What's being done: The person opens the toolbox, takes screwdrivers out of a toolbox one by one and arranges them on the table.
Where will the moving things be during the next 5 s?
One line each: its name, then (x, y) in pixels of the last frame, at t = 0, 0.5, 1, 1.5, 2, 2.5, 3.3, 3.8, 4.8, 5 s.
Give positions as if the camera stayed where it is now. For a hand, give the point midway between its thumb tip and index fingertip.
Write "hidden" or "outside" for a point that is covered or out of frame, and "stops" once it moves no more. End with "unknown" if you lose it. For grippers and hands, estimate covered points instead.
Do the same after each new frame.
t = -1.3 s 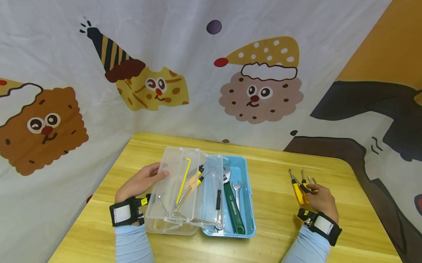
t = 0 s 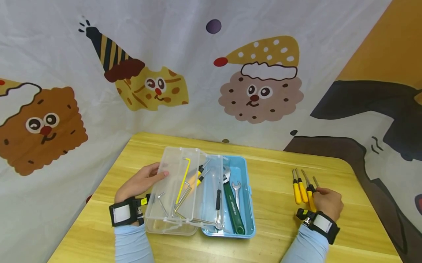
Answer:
small black screwdriver: (218, 204) (218, 204) (218, 204) (218, 204) (217, 202) (245, 186) (286, 164) (283, 180) hidden hidden
right hand: (321, 192) (319, 190) (299, 167) (230, 177) (213, 208) (220, 197) (283, 165) (286, 182) (282, 171) (271, 167)

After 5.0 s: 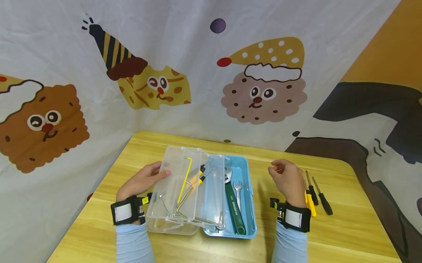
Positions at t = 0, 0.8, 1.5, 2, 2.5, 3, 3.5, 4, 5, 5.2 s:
yellow screwdriver with black collar: (201, 180) (201, 180) (203, 192) (214, 177) (278, 157) (344, 171) (342, 192) (328, 197) (329, 202) (329, 202)
right hand: (273, 167) (218, 184) (200, 197) (216, 181) (275, 163) (339, 170) (348, 192) (342, 199) (281, 160) (261, 160)

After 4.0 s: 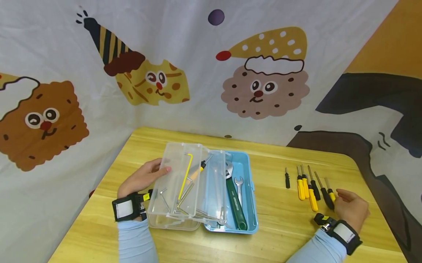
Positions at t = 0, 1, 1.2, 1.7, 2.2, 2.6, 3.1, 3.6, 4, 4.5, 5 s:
yellow screwdriver with black collar: (200, 169) (200, 169) (200, 169) (200, 169) (200, 169) (210, 185) (237, 156) (329, 160) (338, 184) (332, 187) (333, 188)
right hand: (344, 194) (282, 156) (262, 156) (209, 176) (200, 177) (207, 184) (235, 157) (326, 164) (344, 186) (339, 193) (329, 178)

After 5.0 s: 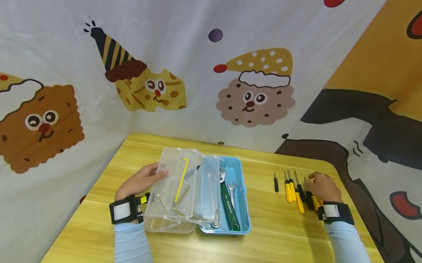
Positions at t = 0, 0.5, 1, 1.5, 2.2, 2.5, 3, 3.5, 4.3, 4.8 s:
black-handled screwdriver: (196, 168) (196, 168) (197, 169) (206, 187) (263, 174) (315, 171) (348, 182) (326, 197) (326, 201) (326, 204)
left hand: (169, 171) (169, 170) (169, 170) (169, 170) (169, 170) (170, 170) (170, 170) (170, 170) (170, 170) (160, 169)
right hand: (312, 181) (252, 168) (197, 175) (203, 187) (260, 177) (313, 179) (348, 179) (333, 197) (322, 179) (268, 171)

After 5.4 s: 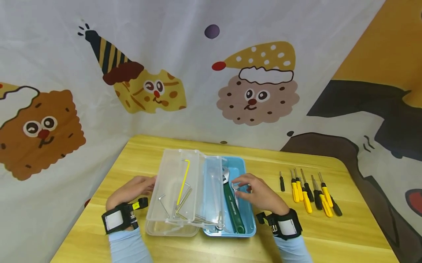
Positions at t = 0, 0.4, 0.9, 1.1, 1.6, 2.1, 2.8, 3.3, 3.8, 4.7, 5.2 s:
blue toolbox with clear lid: (200, 195) (201, 194) (208, 191) (215, 191) (228, 193) stops
left hand: (162, 182) (158, 181) (176, 177) (184, 172) (205, 177) (208, 179) stops
right hand: (235, 190) (238, 187) (242, 176) (245, 171) (254, 165) (249, 177) (248, 189) (250, 187) (249, 188) (254, 186) (255, 185)

